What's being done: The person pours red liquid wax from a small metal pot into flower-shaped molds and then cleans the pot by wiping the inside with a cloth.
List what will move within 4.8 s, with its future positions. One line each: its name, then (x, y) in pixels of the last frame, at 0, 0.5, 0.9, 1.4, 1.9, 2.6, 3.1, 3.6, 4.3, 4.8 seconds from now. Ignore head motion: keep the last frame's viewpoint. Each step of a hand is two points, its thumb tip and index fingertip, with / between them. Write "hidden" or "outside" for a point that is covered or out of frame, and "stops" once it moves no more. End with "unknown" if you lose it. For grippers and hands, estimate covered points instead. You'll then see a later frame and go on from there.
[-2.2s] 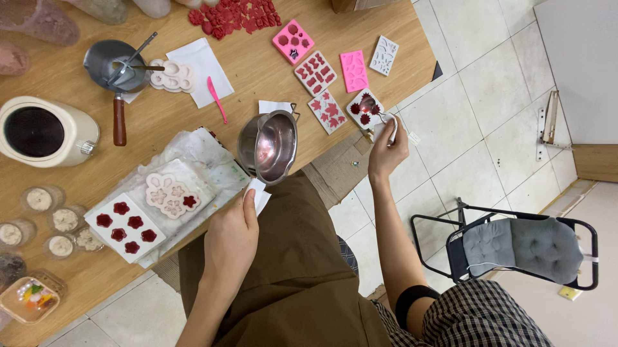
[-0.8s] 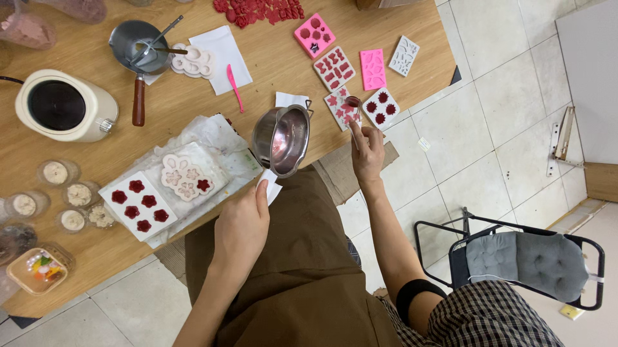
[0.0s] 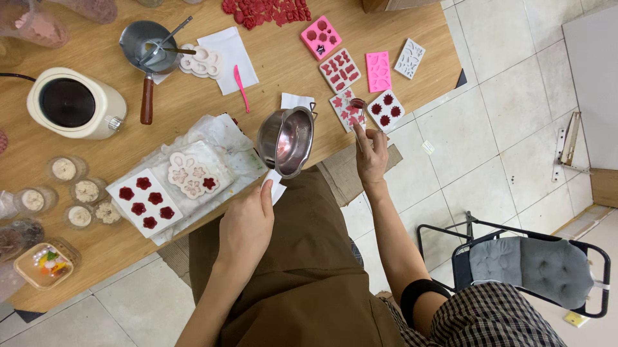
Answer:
small steel melting pot: (288, 142) (285, 144) (279, 139) (108, 142) outside (17, 119) outside stops
small metal ladle: (357, 107) (360, 107) (356, 89) (197, 113) (43, 123) (43, 123) (28, 65) (41, 52) hidden hidden
white wiping tissue: hidden hidden (387, 123) (236, 103) (88, 59) (149, 78) (193, 82) (181, 106) (182, 108) (188, 109)
folded white paper handle wrap: (275, 186) (273, 188) (266, 188) (133, 203) (8, 195) (69, 185) (29, 189) stops
left hand: (269, 185)/(265, 201) (268, 184)/(266, 200) (260, 183)/(263, 205) (142, 188)/(177, 199) (42, 175)/(82, 192) (69, 155)/(107, 157) (66, 84)/(45, 75) (83, 78)/(67, 69) (59, 69)/(57, 50) (68, 57)/(74, 54)
right hand: (357, 135)/(356, 122) (360, 136)/(360, 124) (392, 119)/(390, 108) (226, 92)/(225, 87) (66, 51)/(74, 41) (150, 60)/(147, 60) (198, 85)/(193, 69) (180, 94)/(177, 90) (180, 96)/(178, 92) (188, 97)/(186, 95)

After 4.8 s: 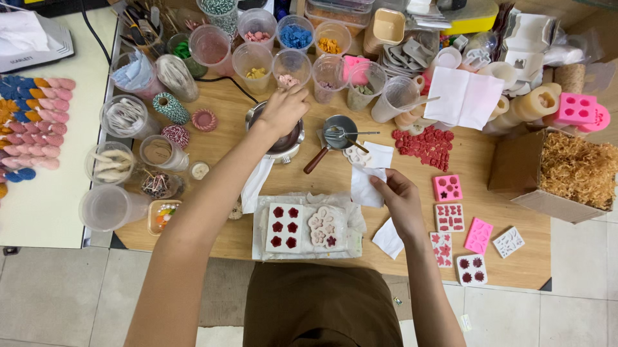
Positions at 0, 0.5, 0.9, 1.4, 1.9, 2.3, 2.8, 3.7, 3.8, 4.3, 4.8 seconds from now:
small metal ladle: hidden hidden (270, 116) (268, 90) (267, 90) (266, 89) hidden hidden hidden hidden (276, 105)
white wiping tissue: (367, 186) (364, 188) (321, 112) (279, 95) (269, 106) (268, 110) (277, 116) (288, 101) (284, 107) (285, 100) (300, 88)
left hand: (297, 112)/(300, 112) (287, 106)/(295, 104) (267, 93)/(267, 85) (268, 87)/(268, 83) (260, 81)/(264, 79) (263, 78)/(264, 75) (259, 106)/(263, 103) (251, 107)/(253, 102) (258, 110)/(259, 105) (258, 109)/(260, 106) (253, 106)/(255, 102)
right hand: (374, 180)/(371, 177) (371, 182)/(368, 181) (330, 108)/(334, 102) (282, 98)/(273, 84) (276, 102)/(271, 87) (276, 106)/(271, 93) (283, 111)/(276, 99) (293, 94)/(295, 83) (284, 101)/(286, 89) (286, 94)/(283, 83) (310, 86)/(304, 87)

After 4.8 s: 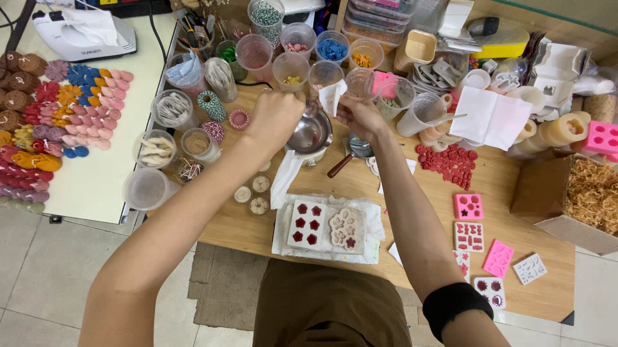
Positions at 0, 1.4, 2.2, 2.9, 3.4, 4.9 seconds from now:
small metal ladle: (311, 108) (303, 108) (318, 105) (311, 118) (307, 128) (258, 158)
white wiping tissue: (331, 97) (310, 115) (328, 109) (347, 116) (360, 130) (300, 134)
folded white paper handle wrap: (285, 178) (285, 178) (285, 178) (285, 178) (285, 178) (267, 160)
left hand: (289, 108)/(291, 104) (294, 115)/(294, 123) (308, 114)/(313, 129) (304, 123)/(304, 131) (304, 139)/(296, 139) (291, 181)/(269, 169)
right hand: (341, 96)/(335, 97) (312, 109)/(313, 107) (322, 108)/(324, 106) (347, 107)/(349, 105) (362, 131)/(358, 121) (312, 136)/(307, 129)

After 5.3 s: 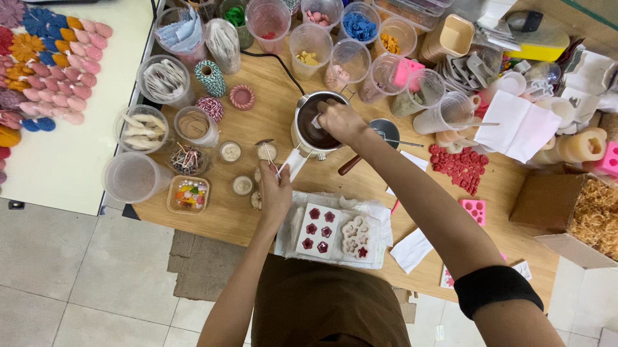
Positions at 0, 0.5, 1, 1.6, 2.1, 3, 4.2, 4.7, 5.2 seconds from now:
small metal ladle: (266, 147) (289, 128) (282, 126) (289, 127) (291, 128) (296, 132) (295, 129) (297, 131) (306, 132)
white wiping tissue: (318, 120) (316, 121) (307, 125) hidden hidden hidden (342, 120) (346, 118) (340, 159)
folded white paper handle wrap: (293, 164) (307, 150) (309, 149) (308, 150) (309, 152) (311, 156) (305, 153) (308, 155) (313, 156)
left hand: (288, 166)/(279, 168) (301, 148)/(291, 153) (301, 149)/(292, 153) (299, 150)/(290, 154) (299, 151)/(291, 156) (300, 153)/(295, 159) (300, 151)/(293, 155) (301, 151)/(296, 156) (304, 158)/(296, 150)
right hand: (332, 125)/(332, 125) (329, 120)/(328, 120) (311, 129)/(309, 124) (325, 144)/(325, 142) (333, 137)/(329, 131) (332, 146)/(326, 149) (348, 117)/(340, 115) (357, 119)/(350, 114) (342, 153)/(335, 146)

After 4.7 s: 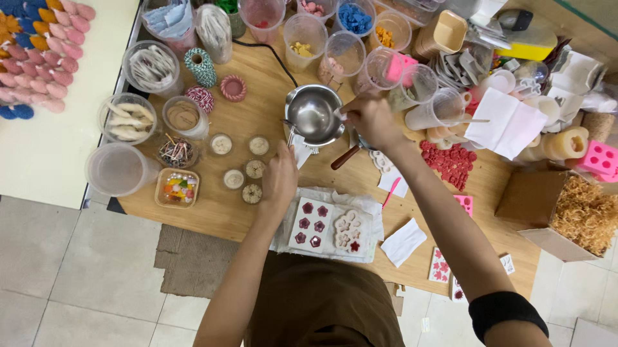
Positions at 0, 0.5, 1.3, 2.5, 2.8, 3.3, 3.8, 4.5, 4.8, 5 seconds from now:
small metal ladle: (290, 126) (299, 128) (303, 130) (299, 124) (308, 102) (335, 134) (325, 132) stops
white wiping tissue: (340, 114) (333, 155) (341, 112) (407, 135) (419, 150) (391, 150) (371, 175) (377, 191) (378, 198) (374, 197)
folded white paper handle wrap: (301, 151) (307, 152) (306, 153) (306, 160) (287, 181) stops
left hand: (294, 147)/(288, 151) (296, 154)/(289, 146) (291, 157)/(287, 149) (301, 141)/(285, 143) (302, 119)/(302, 109) (336, 150)/(342, 136) (362, 197)/(362, 180) (370, 206)/(369, 196) (368, 205)/(349, 194) (368, 206)/(342, 187)
right hand: (351, 114)/(344, 109) (335, 149)/(328, 141) (352, 117)/(344, 111) (416, 141)/(408, 133) (426, 158)/(414, 150) (396, 161)/(391, 157) (375, 178)/(367, 173) (376, 197)/(374, 188) (376, 208)/(373, 195) (375, 206)/(371, 195)

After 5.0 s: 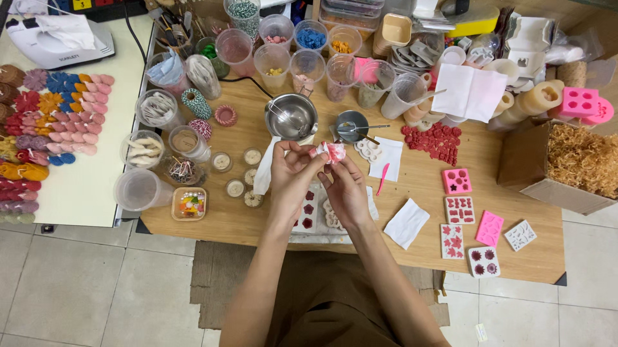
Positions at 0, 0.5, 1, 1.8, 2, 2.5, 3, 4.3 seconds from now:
white wiping tissue: (330, 152) (319, 151) (321, 152) (338, 115) (314, 97) hidden hidden (311, 109)
folded white paper handle wrap: (265, 167) (265, 167) (265, 167) (275, 156) (273, 170) (280, 163) (287, 146) (285, 148)
left hand: (323, 157)/(300, 147) (319, 155)/(291, 150) (321, 163)/(297, 144) (277, 151)/(255, 142) (280, 150)/(278, 154) (281, 140)/(290, 161) (281, 135)/(287, 158) (279, 136)/(282, 160)
right hand: (336, 163)/(330, 154) (331, 166)/(328, 154) (331, 167)/(327, 156) (342, 118)/(343, 107) (317, 99)/(313, 91) (300, 110)/(298, 110) (319, 116)/(323, 111) (317, 110)/(311, 106)

